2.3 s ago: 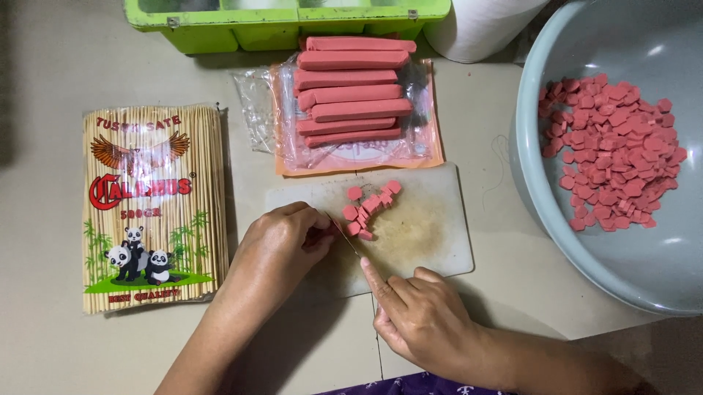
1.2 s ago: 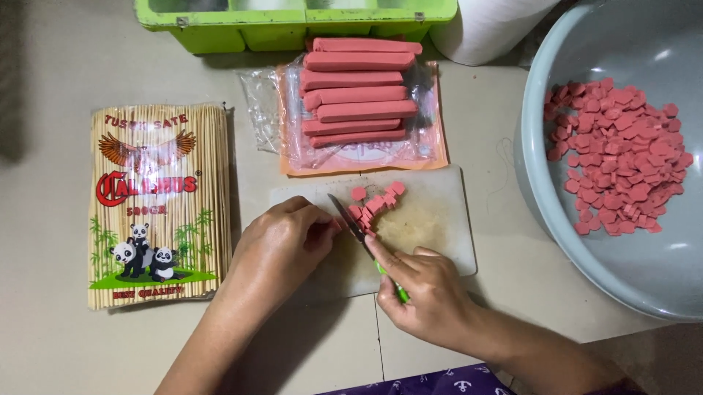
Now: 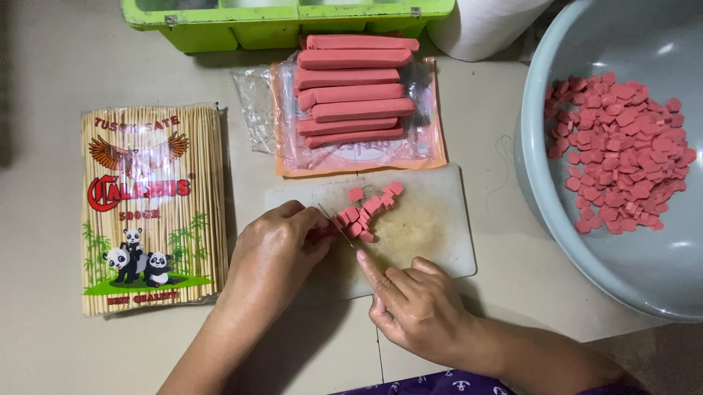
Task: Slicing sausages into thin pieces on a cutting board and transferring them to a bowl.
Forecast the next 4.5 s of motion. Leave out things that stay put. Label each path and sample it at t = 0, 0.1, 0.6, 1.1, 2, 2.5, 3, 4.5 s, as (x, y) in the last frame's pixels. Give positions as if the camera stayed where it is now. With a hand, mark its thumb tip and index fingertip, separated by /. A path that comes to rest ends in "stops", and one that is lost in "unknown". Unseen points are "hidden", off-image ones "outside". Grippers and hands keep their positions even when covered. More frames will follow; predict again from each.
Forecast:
right hand: (381, 288)/(360, 255) (385, 287)/(360, 256) (380, 283)/(355, 250) (373, 276)/(351, 244) (378, 283)/(363, 247) (383, 287)/(357, 255) (381, 288)/(357, 256) (379, 278)/(358, 245)

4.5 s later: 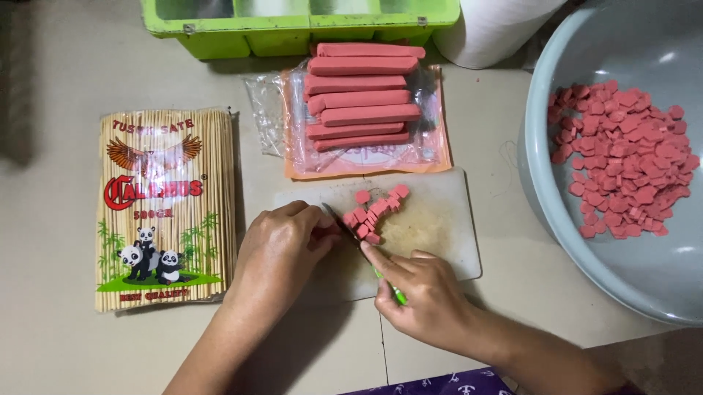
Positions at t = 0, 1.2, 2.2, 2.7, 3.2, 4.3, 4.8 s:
green-handled knife: (370, 257) (366, 259) (355, 249) (351, 246) (366, 256) stops
right hand: (384, 278)/(364, 245) (386, 289)/(362, 257) (371, 279)/(349, 244) (368, 273)/(346, 242) (382, 277)/(361, 245) (384, 280)/(368, 245) (383, 281)/(362, 248)

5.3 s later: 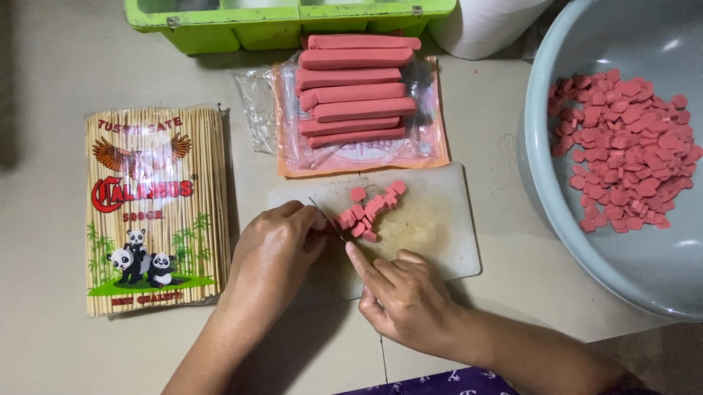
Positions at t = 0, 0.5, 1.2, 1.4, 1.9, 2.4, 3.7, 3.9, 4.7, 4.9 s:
green-handled knife: (353, 250) (347, 246) (364, 256) (364, 255) (372, 261) (387, 254) (366, 271) (359, 273) (368, 257) (366, 258)
short pink sausage piece: (321, 230) (321, 229) (323, 231) (327, 230) (328, 230) (327, 231) (297, 211) (293, 209) (328, 220) (328, 220)
left hand: (315, 240)/(314, 231) (321, 237)/(313, 233) (318, 244)/(320, 234) (321, 242)/(323, 231) (322, 243)/(320, 229) (323, 243)/(327, 228) (292, 228)/(300, 214) (286, 227)/(294, 213) (328, 230)/(322, 225) (324, 231)/(322, 225)
right hand: (370, 281)/(349, 246) (363, 274)/(342, 240) (381, 275)/(357, 243) (378, 275)/(360, 242) (381, 276)/(365, 236) (396, 253)/(372, 227) (374, 291)/(358, 246) (366, 295)/(350, 258) (379, 280)/(364, 247) (380, 283)/(361, 251)

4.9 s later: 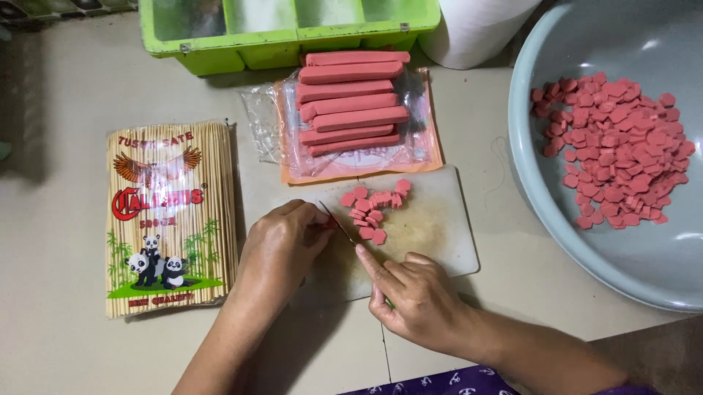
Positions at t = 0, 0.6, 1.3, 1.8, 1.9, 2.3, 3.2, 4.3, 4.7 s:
green-handled knife: (364, 256) (360, 251) (370, 249) (363, 254) (364, 254) (364, 255) (358, 253) (380, 270) (431, 270)
left hand: (324, 232)/(322, 226) (323, 232)/(325, 225) (327, 230)/(329, 221) (326, 227)/(321, 227) (327, 229)/(318, 227) (327, 227)/(322, 224) (324, 225)/(321, 224) (327, 233)/(329, 222) (328, 228)/(342, 219)
right hand: (378, 280)/(358, 247) (372, 281)/(355, 247) (383, 271)/(367, 238) (378, 281)/(360, 246) (378, 282)/(360, 246) (381, 280)/(360, 249) (373, 282)/(353, 249) (387, 281)/(364, 242) (437, 278)/(416, 241)

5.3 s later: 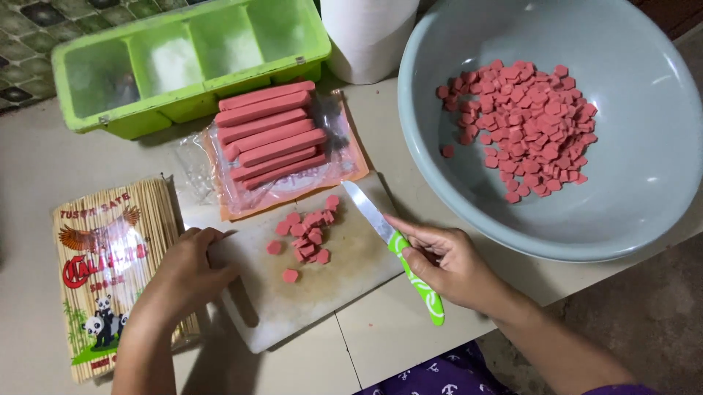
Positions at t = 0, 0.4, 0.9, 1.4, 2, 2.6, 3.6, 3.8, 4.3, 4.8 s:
green-handled knife: (398, 244) (391, 243) (467, 223) (552, 163) (519, 162) (551, 136) (587, 143) (597, 138) (614, 131) (632, 130)
white plastic cutting board: (314, 261) (299, 264) (328, 241) (472, 155) (497, 140) (501, 144) (484, 132) (491, 134) (497, 136) (385, 173)
small batch of pink sausage slices: (306, 235) (295, 233) (326, 194) (468, 116) (522, 103) (549, 99) hidden hidden hidden hidden
left hand: (230, 271)/(232, 255) (211, 253)/(224, 241) (210, 207)/(227, 183) (387, 124)/(396, 101) (446, 116)/(430, 87) (471, 116)/(450, 72) (430, 100)/(433, 62) (432, 100)/(439, 66) (438, 100)/(446, 68) (283, 136)/(299, 108)
right hand: (403, 251)/(385, 217) (401, 262)/(386, 215) (479, 264)/(477, 198) (557, 193)/(568, 142) (522, 183)/(519, 139) (552, 151)/(554, 112) (588, 162)/(591, 122) (600, 152)/(598, 121) (618, 145)/(625, 109) (661, 145)/(657, 108)

